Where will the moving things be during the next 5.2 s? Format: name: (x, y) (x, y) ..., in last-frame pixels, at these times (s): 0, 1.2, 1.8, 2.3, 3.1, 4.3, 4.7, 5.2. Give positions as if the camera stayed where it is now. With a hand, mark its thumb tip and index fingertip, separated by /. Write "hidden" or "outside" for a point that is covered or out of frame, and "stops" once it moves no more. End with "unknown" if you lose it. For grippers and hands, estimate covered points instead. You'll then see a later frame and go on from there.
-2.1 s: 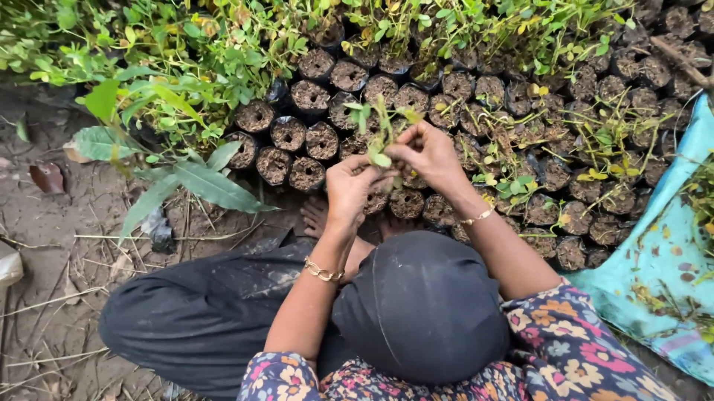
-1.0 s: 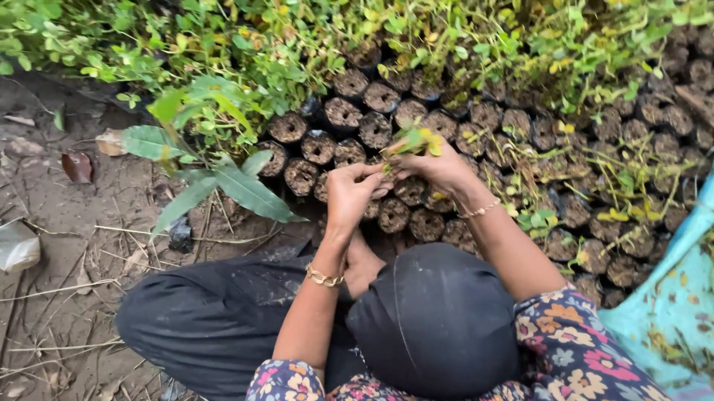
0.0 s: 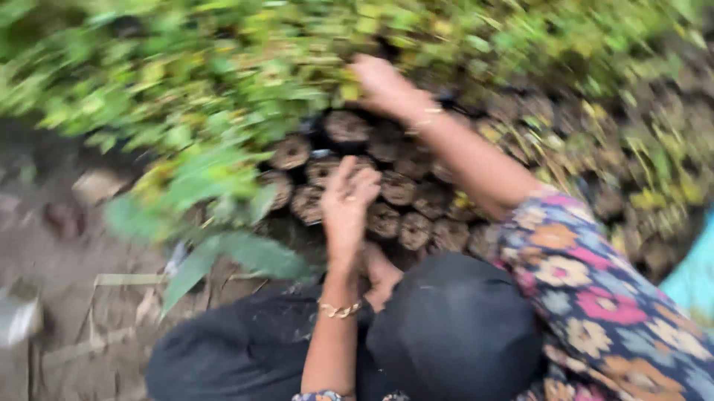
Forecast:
bunch of thin yellow-green cuttings: hidden hidden (480, 218) (458, 220) (485, 209) (484, 216) (486, 235) (443, 187)
left hand: (373, 190)/(352, 161) (460, 225)/(459, 208) (462, 238)/(465, 231) (443, 235)/(450, 228) (469, 233)/(475, 233) (461, 239)/(463, 231) (451, 266)/(453, 257) (433, 221)/(432, 221)
right hand: (354, 102)/(350, 77) (641, 150)/(647, 145) (494, 210)/(498, 204) (568, 171)/(570, 168) (504, 209)/(504, 203) (491, 230)/(495, 229) (489, 254)/(490, 246) (531, 204)/(539, 201)

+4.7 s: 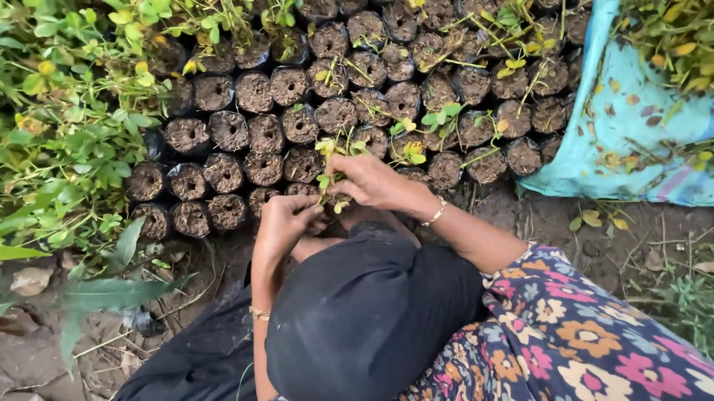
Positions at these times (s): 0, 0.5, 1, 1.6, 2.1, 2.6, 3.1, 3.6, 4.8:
bunch of thin yellow-green cuttings: (334, 169) (277, 144) (282, 149) (261, 142) (236, 150) (186, 60) (175, 90) (198, 69) (190, 87)
left hand: (323, 214)/(324, 204) (285, 181)/(290, 180) (287, 183)/(294, 179) (277, 181)/(279, 173) (245, 196)/(241, 184) (242, 191)/(198, 170) (255, 184)/(212, 161) (276, 184)/(247, 156) (296, 179)/(282, 156)
right hand: (334, 188)/(333, 180) (378, 113)/(382, 107) (302, 157)/(307, 148) (294, 179)/(294, 170) (243, 176)/(246, 171) (191, 81)/(196, 79) (202, 96)/(170, 81) (254, 89)/(207, 45) (386, 55)/(385, 58)

